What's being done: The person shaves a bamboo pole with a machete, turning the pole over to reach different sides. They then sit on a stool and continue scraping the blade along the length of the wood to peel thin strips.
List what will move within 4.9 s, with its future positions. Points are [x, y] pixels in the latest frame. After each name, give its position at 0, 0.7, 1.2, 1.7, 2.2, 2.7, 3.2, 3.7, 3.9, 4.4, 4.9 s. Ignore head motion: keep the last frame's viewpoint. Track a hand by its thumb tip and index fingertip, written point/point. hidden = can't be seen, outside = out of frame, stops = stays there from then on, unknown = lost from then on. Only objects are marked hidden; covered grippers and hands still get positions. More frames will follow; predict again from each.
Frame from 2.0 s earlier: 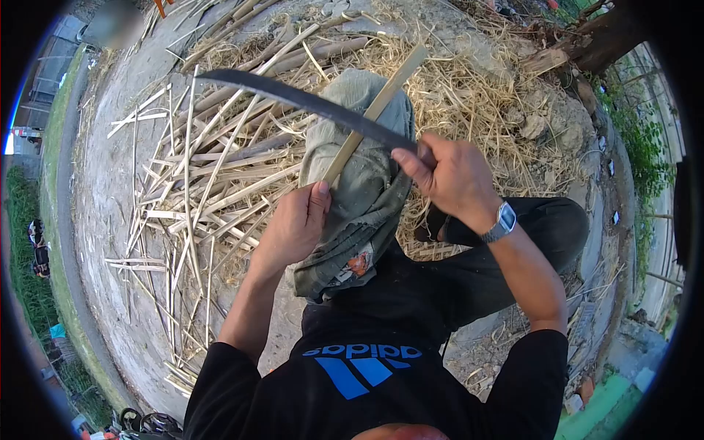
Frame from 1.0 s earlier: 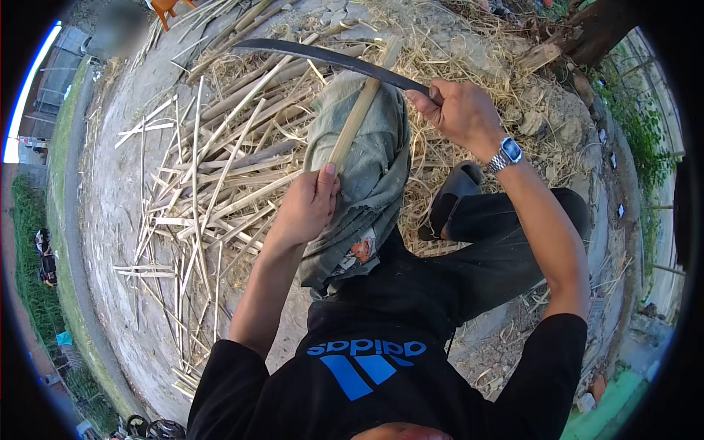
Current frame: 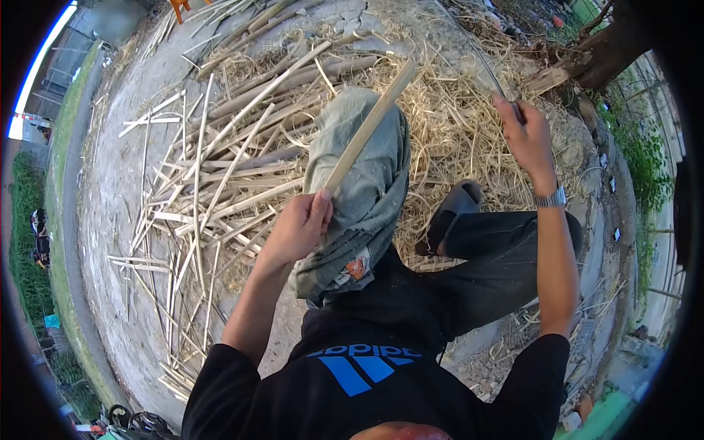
dark-bladed machete: [475, 49] [312, 168] [333, 123] [352, 97] [445, 52] [472, 51] [433, 42] [500, 50] [491, 51] [371, 98] [320, 179]
long pale bamboo strip: [323, 196] [331, 204] [332, 206] [333, 202] [327, 209] [321, 219] [330, 221] [313, 232] [316, 230] [315, 225] [325, 228]
left hand: [326, 187]/[324, 224] [330, 183]/[331, 223] [336, 177]/[335, 218] [332, 183]/[332, 221] [324, 192]/[323, 234] [316, 208]/[316, 246] [325, 209]/[324, 248] [316, 220]/[313, 257] [317, 221]/[315, 256] [321, 218]/[319, 237] [331, 222]/[327, 232]
right hand: [499, 98]/[510, 131] [372, 206]/[401, 203] [386, 167]/[419, 175] [416, 137]/[443, 143] [475, 86]/[484, 120] [482, 85]/[498, 116] [430, 102]/[444, 96] [493, 88]/[502, 82] [490, 94]/[504, 86] [425, 154]/[449, 148] [378, 209]/[405, 205]

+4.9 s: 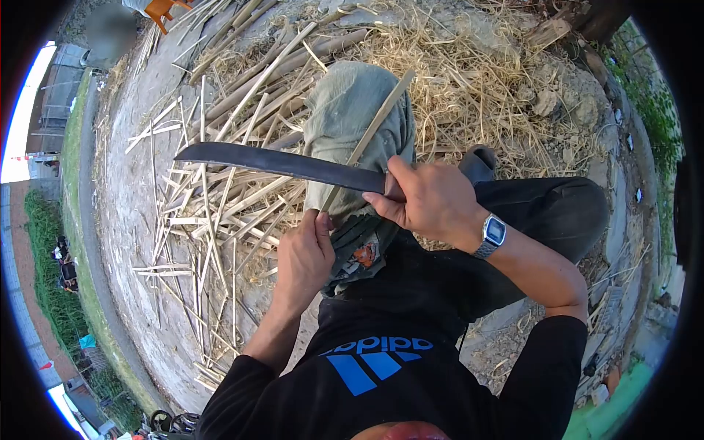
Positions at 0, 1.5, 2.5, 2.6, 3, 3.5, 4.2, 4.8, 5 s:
dark-bladed machete: [305, 167] [311, 117] [343, 73] [341, 71] [453, 23] [320, 107] [324, 83] [326, 114] [326, 93]
long pale bamboo strip: [321, 217] [314, 211] [315, 218] [316, 215] [309, 222] [320, 201] [321, 200] stops
left hand: [326, 210]/[325, 221] [317, 206]/[315, 220] [316, 208]/[321, 238] [316, 205]/[321, 235] [310, 214]/[315, 242] [319, 190]/[325, 214] [319, 188]/[325, 214] [319, 182]/[323, 209] [321, 180]/[327, 208]
right hand: [371, 191]/[403, 183] [383, 154]/[418, 153] [399, 113]/[432, 115] [402, 118]/[435, 123] [487, 66]/[505, 98] [384, 145]/[418, 144] [387, 118]/[423, 121] [389, 120]/[423, 125] [384, 130]/[422, 134]

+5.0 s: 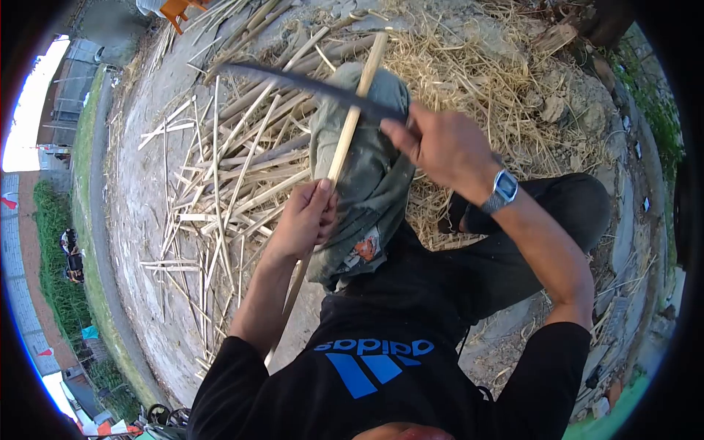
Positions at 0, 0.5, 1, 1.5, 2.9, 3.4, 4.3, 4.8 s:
dark-bladed machete: [332, 92] [341, 50] [345, 82] [326, 99] [440, 16] [338, 102] [336, 72] [367, 45]
long pale bamboo strip: [328, 189] [337, 180] [337, 192] [324, 212] [331, 219] [337, 211] [334, 191] [333, 199]
left hand: [326, 175]/[331, 201] [339, 155]/[344, 184] [335, 179]/[338, 209] [323, 202]/[326, 229] [334, 210]/[333, 239] [342, 206]/[340, 226] [340, 184]/[341, 211] [335, 193]/[336, 214]
right hand: [386, 127]/[424, 133] [399, 79]/[435, 85] [402, 111]/[435, 114] [394, 146]/[435, 151] [463, 43]/[497, 78] [397, 143]/[436, 145] [391, 108]/[431, 111] [409, 73]/[445, 85]

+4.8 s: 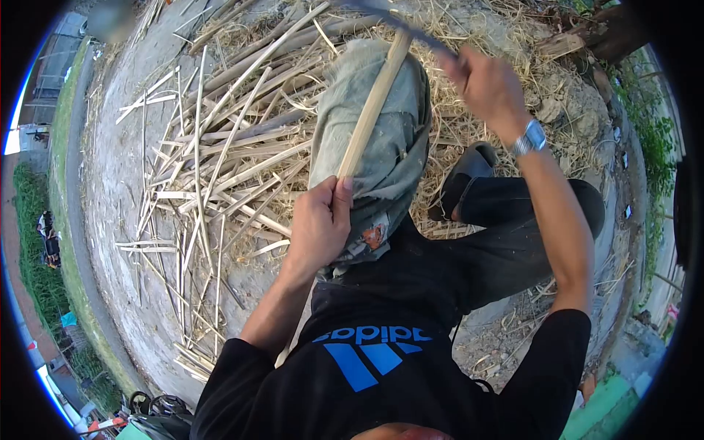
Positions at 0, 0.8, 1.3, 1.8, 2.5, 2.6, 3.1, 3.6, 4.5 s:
dark-bladed machete: [394, 22] [446, 26] [428, 15] [402, 26] [417, 43] [380, 69] [506, 42] [450, 78] [438, 65]
long pale bamboo strip: [342, 183] [342, 196] [347, 195] [325, 198] [328, 194] [330, 193] [313, 208] [330, 200] [323, 182]
left hand: [347, 177]/[344, 200] [345, 193]/[338, 214] [353, 189]/[341, 211] [331, 195]/[324, 211] [334, 189]/[325, 212] [336, 188]/[328, 211] [319, 199]/[312, 224] [327, 187]/[318, 224] [322, 166]/[304, 206]
right hand: [437, 58]/[467, 76] [482, 77]/[503, 103] [459, 48]/[485, 71] [482, 94]/[501, 127] [437, 116]/[466, 129] [446, 116]/[472, 134] [518, 74]/[530, 106] [467, 163]/[469, 169] [450, 123]/[457, 143]

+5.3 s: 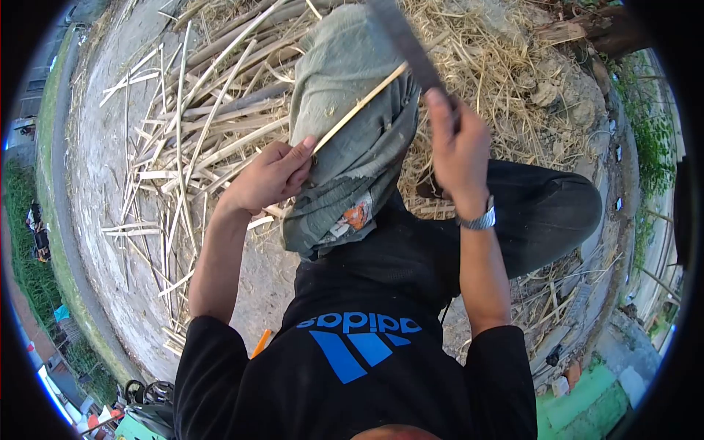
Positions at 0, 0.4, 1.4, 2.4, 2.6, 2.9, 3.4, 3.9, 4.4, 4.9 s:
dark-bladed machete: [405, 42] [427, 40] [351, 71] [415, 39] [397, 51] [425, 37] [365, 59] [388, 52] [413, 54] [398, 59]
long pale bamboo strip: [308, 154] [305, 160] [312, 156] [311, 152] [313, 152] [317, 150] [320, 149] stops
left hand: [311, 132]/[290, 175] [309, 134]/[298, 184] [321, 137]/[307, 175] [317, 140]/[301, 164] [324, 141]/[304, 162] [321, 142]/[303, 163] [323, 142]/[305, 163] [322, 137]/[306, 161] [319, 141]/[305, 168] [320, 146]/[308, 171]
right hand: [426, 96]/[430, 116] [429, 100]/[434, 120] [417, 130]/[436, 149] [449, 88]/[450, 109] [433, 98]/[435, 116] [447, 86]/[447, 108] [418, 112]/[435, 133] [419, 108]/[429, 125] [433, 107]/[427, 128] [422, 117]/[422, 140]

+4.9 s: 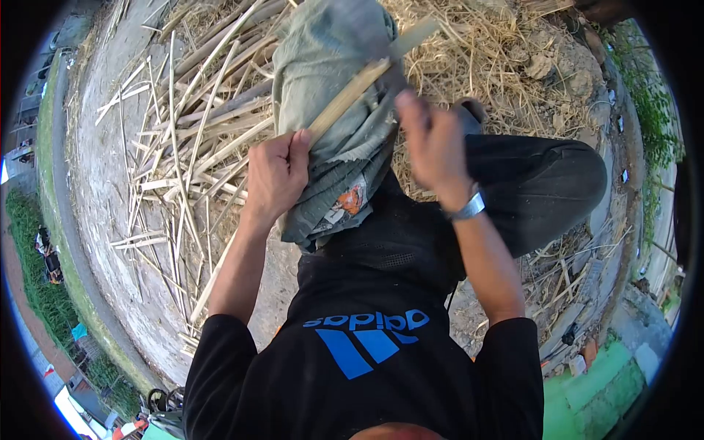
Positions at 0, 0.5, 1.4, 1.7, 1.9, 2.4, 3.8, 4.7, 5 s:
dark-bladed machete: [372, 40] outside [416, 8] outside [391, 12] [413, 2] [382, 14] [453, 21] outside
long pale bamboo strip: [306, 137] [274, 111] [274, 92] [276, 75] [279, 70] [287, 65] [285, 66] [328, 73] [305, 68]
left hand: [303, 137]/[296, 163] [280, 108]/[266, 100] [203, 168]/[199, 182] [194, 153]/[189, 167] [195, 143]/[189, 159] [209, 131]/[201, 150] [222, 118]/[210, 135] [278, 104]/[252, 123] [251, 104]/[227, 130]
right hand: [403, 96]/[408, 120] [404, 72]/[421, 78] [459, 78]/[461, 68] [465, 49]/[462, 68] [413, 75]/[424, 83] [426, 72]/[441, 83] [399, 69]/[417, 78] [461, 106]/[465, 115] [477, 66]/[476, 85]

